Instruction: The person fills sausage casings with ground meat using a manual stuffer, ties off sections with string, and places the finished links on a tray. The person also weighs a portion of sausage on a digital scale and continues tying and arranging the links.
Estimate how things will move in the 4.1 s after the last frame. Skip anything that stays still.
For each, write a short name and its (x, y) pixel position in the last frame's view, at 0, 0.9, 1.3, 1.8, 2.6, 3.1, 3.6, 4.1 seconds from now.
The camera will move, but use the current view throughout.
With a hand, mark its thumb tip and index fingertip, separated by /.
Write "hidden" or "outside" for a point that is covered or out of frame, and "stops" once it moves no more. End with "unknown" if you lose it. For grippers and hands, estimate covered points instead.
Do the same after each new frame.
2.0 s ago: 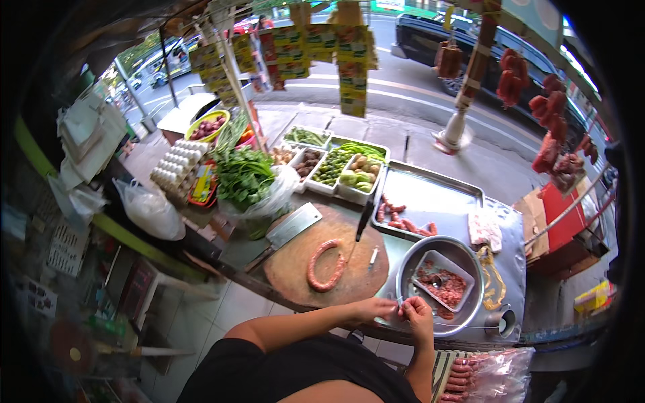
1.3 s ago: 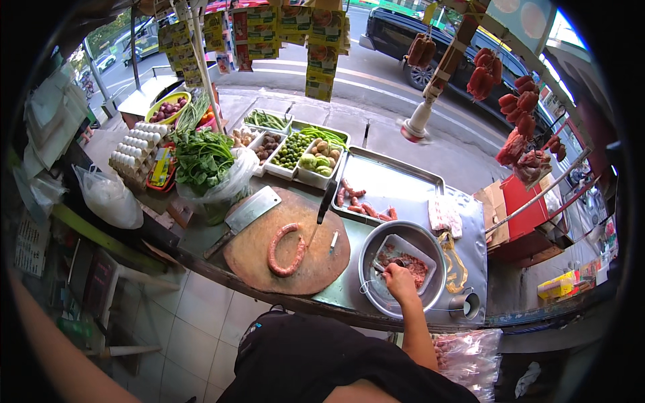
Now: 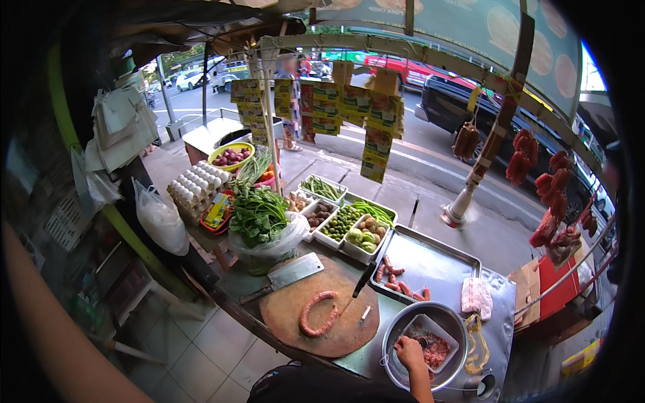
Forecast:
thin white string: (385, 358) (385, 358) (386, 357) (385, 358) (387, 358) (385, 360) (396, 370) (399, 375)
left hand: (309, 161)/(316, 148) (304, 157)/(308, 148) (304, 154)/(307, 147) (304, 155)/(306, 148) (360, 354)/(353, 362) (383, 351)/(386, 354) (394, 356)/(398, 359) (400, 352)/(406, 356)
right hand: (394, 346)/(399, 345) (387, 344)/(391, 344) (389, 346)/(393, 346) (386, 347)/(390, 348) (396, 352)/(398, 354) (385, 362)/(387, 363) (394, 374)/(394, 374) (398, 382)/(397, 382)

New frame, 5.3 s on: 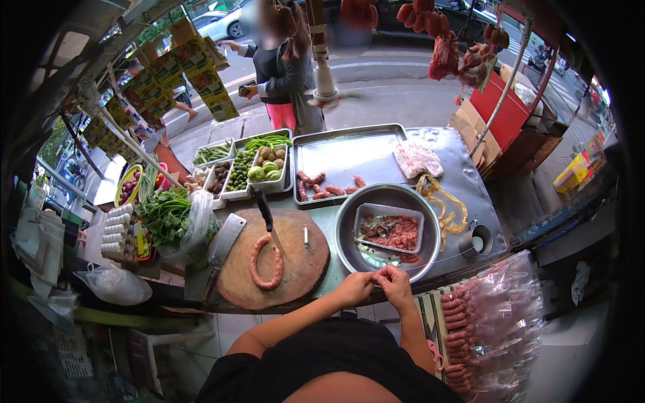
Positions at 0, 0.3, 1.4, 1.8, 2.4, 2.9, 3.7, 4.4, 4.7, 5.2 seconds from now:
thin white string: (376, 277) (376, 275) (372, 266) (379, 263) (379, 268) (378, 269) (379, 275) (355, 284) (331, 289) (295, 263)
left hand: (372, 286)/(375, 287) (373, 280)/(375, 276) (367, 261)/(368, 262) (372, 262)/(371, 264) (382, 267)/(384, 249) (380, 267)/(383, 252) (359, 261)/(369, 270) (285, 278)/(278, 273) (269, 276)/(263, 274) (270, 285)/(272, 283)
right hand: (375, 275)/(377, 276) (375, 271)/(376, 273) (372, 264)/(374, 262) (377, 261)/(378, 263) (375, 271)/(377, 273) (373, 270)/(373, 273) (382, 271)/(379, 268) (354, 276)/(349, 275) (327, 296)/(323, 287) (295, 276)/(286, 262)

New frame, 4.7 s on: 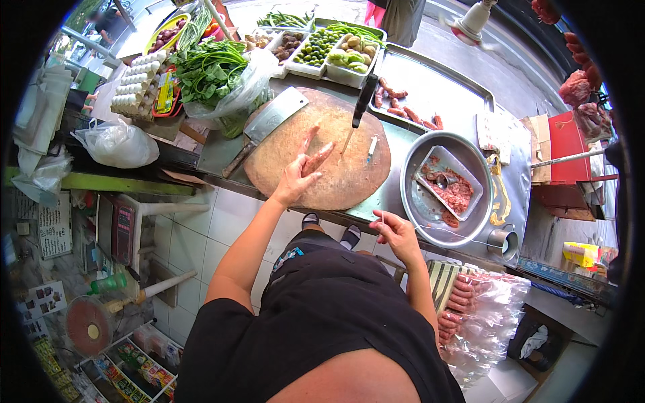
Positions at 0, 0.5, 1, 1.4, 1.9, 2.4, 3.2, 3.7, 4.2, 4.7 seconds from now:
long curved pink sausage: (305, 166) (312, 177) (315, 177) (321, 183) (324, 187) (329, 196) (328, 189) (320, 188) (331, 206) (327, 190)
thin white string: (383, 219) (362, 175) (338, 183) (345, 189) (347, 187) (349, 192) (342, 188) (329, 195) (353, 212) (342, 202)
left hand: (318, 174)/(311, 169) (322, 188)/(320, 185) (324, 191)/(336, 188) (328, 192)/(333, 200) (330, 178)/(327, 193) (328, 192)/(331, 206) (328, 181)/(326, 192) (323, 192)/(315, 199) (332, 208)/(326, 210) (333, 193)/(331, 195)
right hand: (378, 224)/(374, 212) (357, 190)/(351, 169) (330, 198)/(327, 176) (340, 205)/(335, 185) (340, 196)/(336, 177) (346, 203)/(339, 185) (339, 198)/(337, 180) (334, 210)/(334, 199) (352, 206)/(349, 205) (340, 215)/(335, 211)

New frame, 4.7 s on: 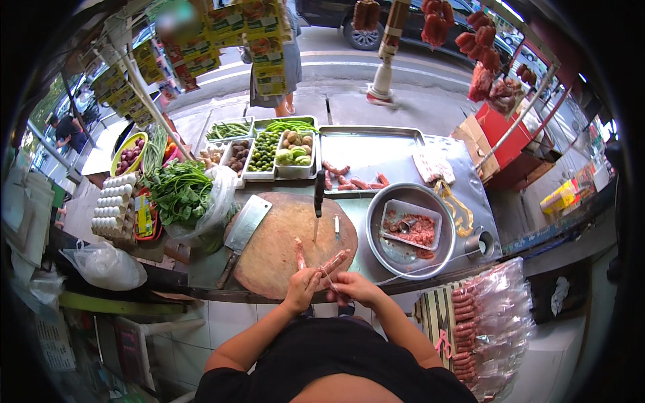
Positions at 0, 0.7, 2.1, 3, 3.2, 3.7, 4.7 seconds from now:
long curved pink sausage: (314, 273) (303, 277) (313, 259) (287, 246) (275, 245) (275, 260) (274, 264)
thin white string: (329, 279) (354, 262) (320, 259) (336, 241) (358, 246) (319, 256) (348, 248)
left hand: (319, 274)/(318, 276) (313, 278)/(309, 283) (314, 263)/(311, 267) (296, 222)/(298, 225) (305, 266)/(305, 263) (307, 251)/(318, 255) (298, 263)/(301, 265)
right hand: (331, 289)/(326, 288) (413, 210)/(405, 216) (324, 266)/(322, 256) (333, 240)/(333, 235) (370, 231)/(354, 230) (319, 252)/(322, 241) (358, 248)/(357, 249)

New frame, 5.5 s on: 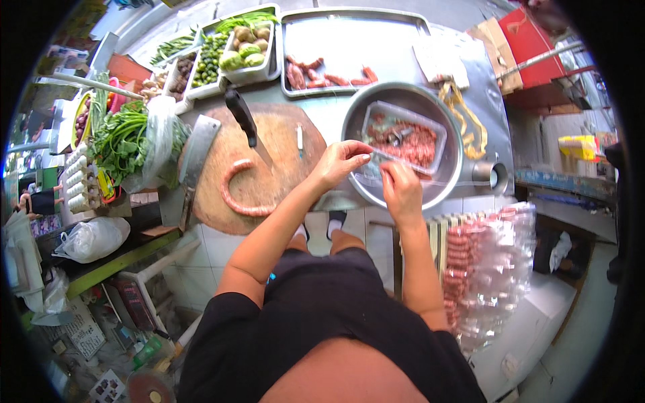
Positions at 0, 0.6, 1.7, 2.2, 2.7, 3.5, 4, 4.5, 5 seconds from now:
long curved pink sausage: (227, 195) (227, 195) (227, 195) (227, 195) (227, 195) (237, 203) (238, 204) (230, 192) (232, 200)
thin white string: (377, 160) (344, 169) (322, 196) (314, 200) (304, 207) (272, 205) (271, 205) (275, 212) (294, 196)
left hand: (361, 151)/(365, 147) (332, 167)/(343, 165) (315, 201)/(316, 195) (307, 207)/(308, 195) (283, 211)/(278, 201) (272, 207)/(275, 192) (268, 206)/(278, 204) (254, 196)/(260, 197) (265, 202)/(266, 213)
right hand: (384, 174)/(384, 171) (346, 175)/(342, 174) (325, 190)/(327, 199) (319, 195)/(321, 201) (301, 213)/(295, 201) (277, 204)/(277, 202) (276, 206)/(274, 204) (296, 216)/(293, 218) (342, 151)/(338, 155)

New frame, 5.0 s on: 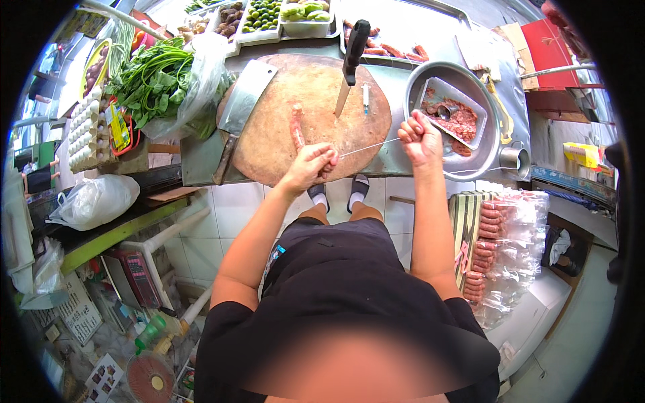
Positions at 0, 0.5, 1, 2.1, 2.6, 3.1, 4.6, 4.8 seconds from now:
long curved pink sausage: (300, 144) (302, 130) (317, 154) (314, 147) (314, 147) (314, 147) (323, 148) (329, 150)
thin white string: (368, 147) (359, 141) (351, 111) (369, 148) (360, 155) (367, 152) (344, 132) (336, 149)
left hand: (336, 151)/(335, 162) (324, 137)/(326, 146) (330, 109)/(331, 108) (343, 133)/(357, 143) (366, 158)/(372, 152) (360, 144)/(360, 144) (321, 158)/(317, 146) (330, 166)/(328, 147)
right hand: (416, 111)/(413, 114) (401, 110)/(399, 112) (372, 107)/(373, 106) (377, 147)/(377, 149) (361, 150)/(367, 152) (369, 146)/(370, 147) (338, 148)/(333, 122) (340, 160)/(337, 146)

